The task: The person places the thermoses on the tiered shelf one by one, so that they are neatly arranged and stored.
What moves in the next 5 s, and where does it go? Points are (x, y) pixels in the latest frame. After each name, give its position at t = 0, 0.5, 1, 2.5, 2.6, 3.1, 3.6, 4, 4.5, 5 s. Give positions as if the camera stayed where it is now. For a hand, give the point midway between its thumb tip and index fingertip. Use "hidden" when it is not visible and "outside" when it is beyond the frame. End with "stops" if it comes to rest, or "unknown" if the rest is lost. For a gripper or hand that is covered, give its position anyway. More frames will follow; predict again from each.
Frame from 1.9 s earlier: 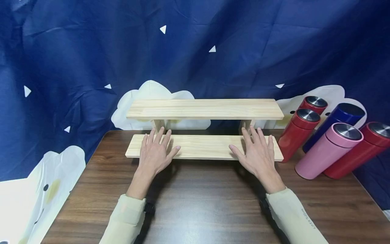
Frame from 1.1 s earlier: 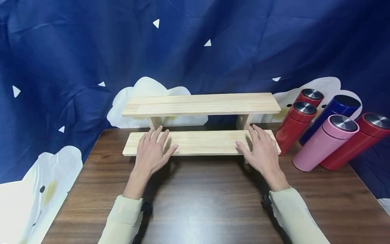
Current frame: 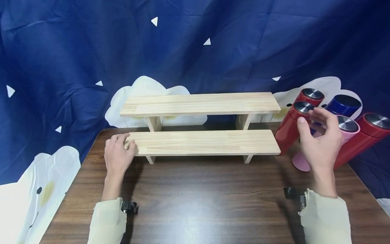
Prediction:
pink thermos: (325, 142) (325, 142) (325, 142) (325, 142) (325, 142) (325, 142) (324, 142) (324, 142) (325, 142) (332, 138)
left hand: (135, 138) (126, 142) (127, 144) (131, 144) stops
right hand: (313, 113) (363, 109) (367, 120) (331, 146) (329, 147) (323, 152) (317, 154) (315, 155) (315, 154) (316, 150)

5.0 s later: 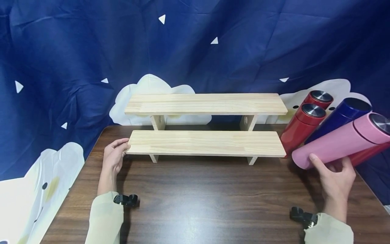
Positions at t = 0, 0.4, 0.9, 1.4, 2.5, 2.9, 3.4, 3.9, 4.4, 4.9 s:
pink thermos: (341, 142) (339, 137) (335, 130) (306, 121) (269, 99) (257, 92) (240, 82) (218, 70) (199, 70) (191, 67)
right hand: (323, 153) (320, 146) (309, 138) (283, 130) (251, 110) (241, 105) (228, 98) (211, 89) (199, 85) (193, 82)

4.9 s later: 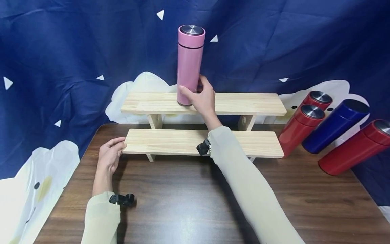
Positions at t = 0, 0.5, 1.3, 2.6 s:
right hand: (192, 81) (190, 80) (190, 82) (246, 75)

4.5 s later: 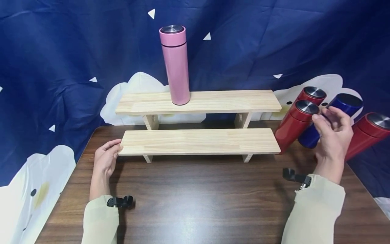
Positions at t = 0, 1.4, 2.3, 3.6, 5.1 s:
red thermos: (296, 126) (296, 126) (295, 125) (307, 124) (315, 107)
right hand: (325, 113) (295, 137) (289, 137) (298, 134) (296, 118)

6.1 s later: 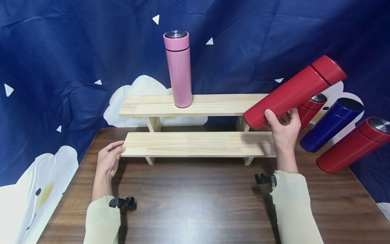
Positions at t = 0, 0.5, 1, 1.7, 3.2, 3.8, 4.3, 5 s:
red thermos: (295, 93) (278, 83) (260, 73) (238, 67) (217, 67) stops
right hand: (277, 107) (264, 98) (249, 90) (234, 82) (220, 79) (221, 80) (227, 80) (245, 85)

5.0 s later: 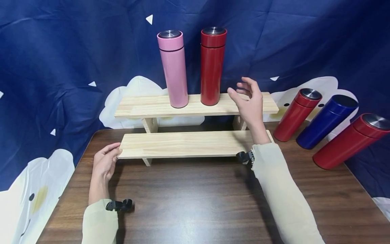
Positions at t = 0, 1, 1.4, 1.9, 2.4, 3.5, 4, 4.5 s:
right hand: (240, 84) (268, 92) (279, 97) (292, 105) (301, 116) (293, 129) stops

